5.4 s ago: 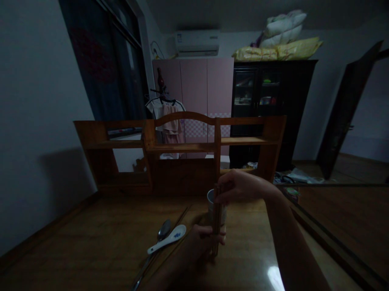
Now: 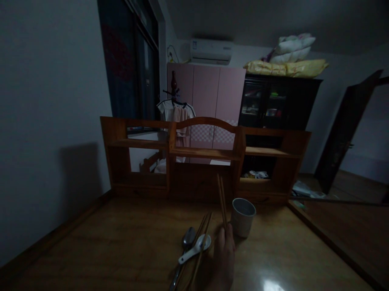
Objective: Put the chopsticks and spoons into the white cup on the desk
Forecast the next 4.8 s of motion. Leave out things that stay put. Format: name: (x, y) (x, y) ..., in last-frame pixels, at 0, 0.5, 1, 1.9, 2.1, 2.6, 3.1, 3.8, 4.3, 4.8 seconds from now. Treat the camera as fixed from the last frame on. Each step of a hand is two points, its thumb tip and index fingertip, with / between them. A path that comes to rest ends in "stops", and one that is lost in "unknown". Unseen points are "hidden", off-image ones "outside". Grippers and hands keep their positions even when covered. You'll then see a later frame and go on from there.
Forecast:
light wooden chopstick pair: hidden hidden hidden (280, 174) (275, 174) (252, 195) (248, 198) (247, 199) stops

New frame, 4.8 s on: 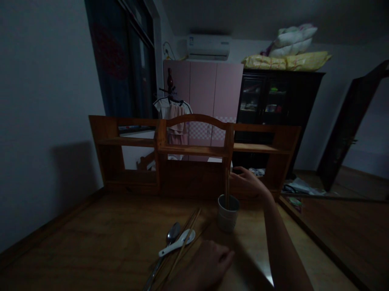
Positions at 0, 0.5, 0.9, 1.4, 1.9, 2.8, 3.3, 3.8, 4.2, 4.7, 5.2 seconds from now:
light wooden chopstick pair: (184, 242) (184, 242) (184, 242) (183, 244) (184, 243) (204, 225) (210, 218) (212, 201) (219, 206) (225, 212) (228, 215)
left hand: (232, 253)/(228, 268) (231, 254)/(225, 272) (215, 231)/(214, 231) (199, 232)/(203, 219) (200, 232)/(203, 224) (211, 224)/(212, 216) unknown
right hand: (233, 175)/(232, 171) (241, 164)/(240, 166) (243, 163)/(241, 169) (251, 159)/(241, 169) (248, 161)/(241, 169) (232, 196)/(223, 189) (220, 238)/(204, 222) (213, 196)/(213, 198) (217, 192)/(220, 191) (227, 201)/(224, 199) (231, 201)/(224, 199)

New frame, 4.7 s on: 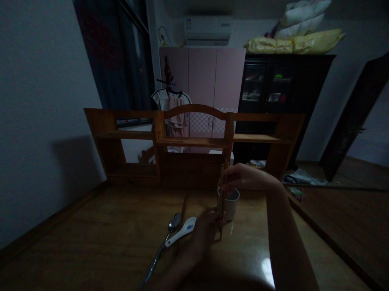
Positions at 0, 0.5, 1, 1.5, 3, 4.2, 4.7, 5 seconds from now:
left hand: (225, 220)/(227, 218) (224, 230)/(225, 235) (226, 223)/(228, 222) (225, 223)/(228, 222) (225, 224)/(228, 226) (225, 224)/(228, 222) (225, 225)/(226, 221) (227, 226)/(225, 220)

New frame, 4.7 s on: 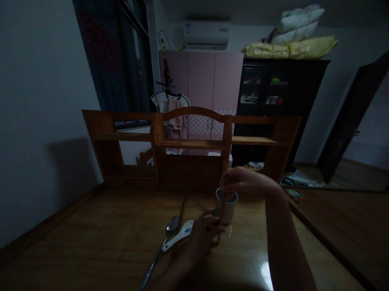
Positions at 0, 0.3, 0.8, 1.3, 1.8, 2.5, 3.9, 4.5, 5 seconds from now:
left hand: (224, 228)/(225, 224) (225, 229)/(223, 223) (223, 228)/(223, 224) (222, 225)/(224, 225) (224, 236)/(223, 235) (224, 233)/(223, 234) (222, 224)/(228, 230) (222, 222)/(228, 227) (225, 226)/(229, 233)

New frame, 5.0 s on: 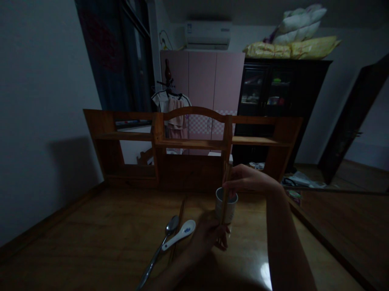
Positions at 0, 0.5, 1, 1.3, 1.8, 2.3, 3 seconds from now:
light wooden chopstick pair: (225, 204) (225, 203) (225, 204) (220, 199) (248, 169) (237, 179) (233, 186)
left hand: (225, 226)/(229, 233) (226, 226)/(230, 234) (225, 226)/(229, 234) (223, 223)/(228, 233) (206, 214)/(225, 230) (209, 216)/(227, 238) (209, 217)/(226, 237)
right hand: (225, 187)/(225, 190) (227, 192)/(225, 191) (226, 190)/(225, 189) (219, 187)/(219, 186) (256, 160)/(254, 159) (238, 170)/(239, 172) (233, 177)/(235, 179)

